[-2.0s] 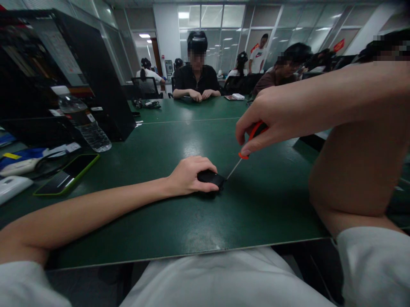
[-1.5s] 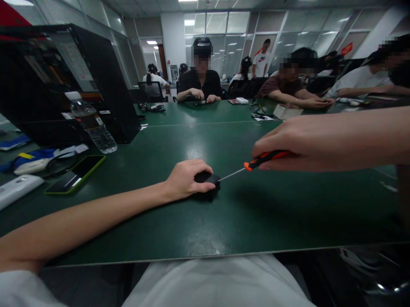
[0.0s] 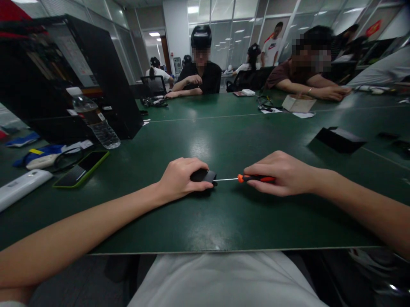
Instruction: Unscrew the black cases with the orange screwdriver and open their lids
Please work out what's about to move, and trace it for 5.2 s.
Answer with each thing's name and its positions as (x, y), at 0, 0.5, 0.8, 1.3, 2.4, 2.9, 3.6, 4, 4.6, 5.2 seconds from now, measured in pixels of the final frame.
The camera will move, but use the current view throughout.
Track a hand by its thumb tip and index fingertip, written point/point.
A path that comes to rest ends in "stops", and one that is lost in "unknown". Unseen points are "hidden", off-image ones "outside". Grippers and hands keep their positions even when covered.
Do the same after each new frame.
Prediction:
orange and black screwdriver: (246, 178) (236, 177) (236, 174) (232, 176) (232, 176) (240, 172) (237, 172) (238, 176) stops
black case with green circuit board: (204, 182) (200, 183) (202, 183) (210, 187) (211, 187) (212, 186) stops
flat black case lid: (204, 175) (200, 176) (203, 175) (211, 179) (213, 180) (213, 179) (214, 178) stops
left hand: (215, 186)/(206, 172) (204, 191)/(204, 168) (201, 184)/(201, 171) (211, 190)/(209, 175) (211, 191)/(211, 174) (213, 189)/(213, 173) (214, 188)/(212, 173) (217, 188)/(214, 173) (202, 186)/(205, 172) (198, 188)/(206, 171)
right hand: (251, 185)/(243, 180) (238, 184)/(234, 180) (239, 180)/(236, 176) (236, 181)/(232, 177) (233, 184)/(232, 185) (242, 178)/(242, 177) (236, 184)/(232, 170) (228, 189)/(226, 177) (232, 186)/(228, 175) (232, 186)/(227, 175)

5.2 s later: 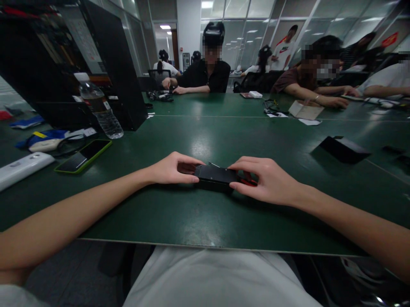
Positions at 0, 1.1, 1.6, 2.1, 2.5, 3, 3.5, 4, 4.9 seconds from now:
flat black case lid: (216, 174) (215, 175) (216, 175) (218, 176) (217, 175) (216, 176) (216, 175) (216, 175) (218, 166)
left hand: (198, 184)/(207, 169) (197, 185)/(209, 167) (198, 183)/(209, 168) (199, 184)/(209, 169) (197, 184)/(208, 169) (197, 185)/(208, 169) (196, 185)/(207, 168) (196, 183)/(207, 167) (203, 165)/(199, 175)
right hand: (232, 185)/(228, 174) (230, 185)/(228, 175) (232, 184)/(228, 174) (235, 186)/(230, 174) (233, 186)/(228, 174) (232, 186)/(228, 174) (231, 186)/(227, 175) (231, 186)/(227, 174) (234, 172)/(242, 181)

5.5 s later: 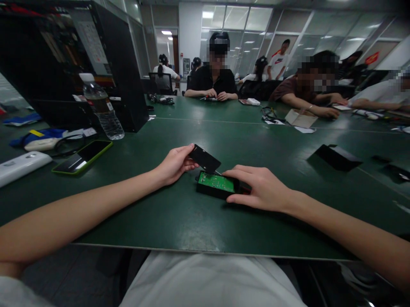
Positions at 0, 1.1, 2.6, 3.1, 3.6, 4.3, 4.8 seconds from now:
black case with green circuit board: (216, 185) (219, 191) (213, 203) (331, 171) (382, 183) (378, 186) (378, 186)
flat black case lid: (205, 159) (200, 160) (196, 163) (196, 166) (210, 165) (222, 172) (384, 173)
left hand: (195, 146)/(198, 152) (198, 149)/(196, 152) (195, 150)/(195, 150) (201, 153)/(200, 153) (202, 157)/(201, 156) (212, 178)/(218, 169) (212, 178)/(219, 176)
right hand: (227, 200)/(223, 177) (226, 215)/(213, 179) (217, 226)/(205, 193) (335, 187)/(334, 156) (375, 185)/(385, 175) (235, 183)/(239, 182) (380, 175)/(382, 172)

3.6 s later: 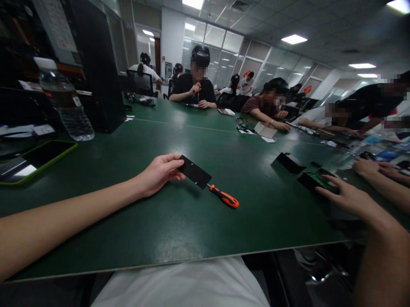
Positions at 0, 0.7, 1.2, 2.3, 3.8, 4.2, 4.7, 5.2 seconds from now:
orange and black screwdriver: (217, 192) (217, 192) (217, 192) (217, 192) (217, 192) (217, 192) (215, 194) (234, 153)
flat black case lid: (194, 171) (209, 180) (322, 177) (326, 179) (317, 180) stops
black rectangular case: (290, 163) (290, 163) (290, 163) (290, 163) (292, 163) (227, 159) (191, 172) (194, 183)
left hand: (186, 164)/(185, 163) (196, 184)/(201, 176) (195, 184)/(202, 183) (194, 187)/(200, 190) (194, 184)/(200, 189) (192, 176)/(196, 168) (194, 177)/(194, 164) (196, 188)/(198, 177)
right hand: (315, 185)/(320, 177) (218, 188)/(221, 188) (317, 178)/(318, 175) (322, 169)/(319, 172) (289, 160)/(296, 160) (226, 162)/(228, 157) (224, 203)/(218, 196) (239, 152)/(233, 150)

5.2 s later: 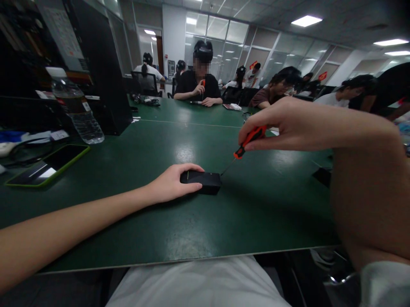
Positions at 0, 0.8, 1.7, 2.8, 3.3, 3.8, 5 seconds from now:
orange and black screwdriver: (242, 150) (232, 152) (232, 151) hidden (228, 156) stops
black rectangular case: (201, 182) (205, 188) stops
left hand: (203, 186)/(205, 175) (206, 195)/(211, 181) stops
right hand: (247, 148)/(240, 147) (236, 154)/(230, 149) (229, 145)/(226, 144) unknown

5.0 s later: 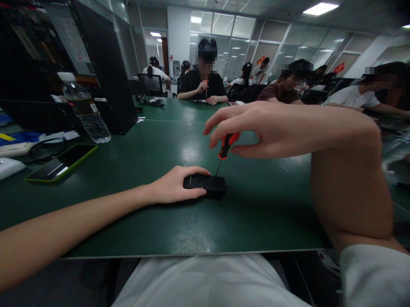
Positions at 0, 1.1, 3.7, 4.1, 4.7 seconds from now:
orange and black screwdriver: (224, 151) (216, 158) (214, 153) (212, 153) (241, 189)
left hand: (207, 193)/(211, 178) (206, 196)/(210, 180) (207, 183)/(210, 191) stops
right hand: (229, 151)/(213, 153) (216, 156)/(211, 158) (251, 143)/(236, 121) (223, 156)/(206, 149) (230, 177)/(237, 154)

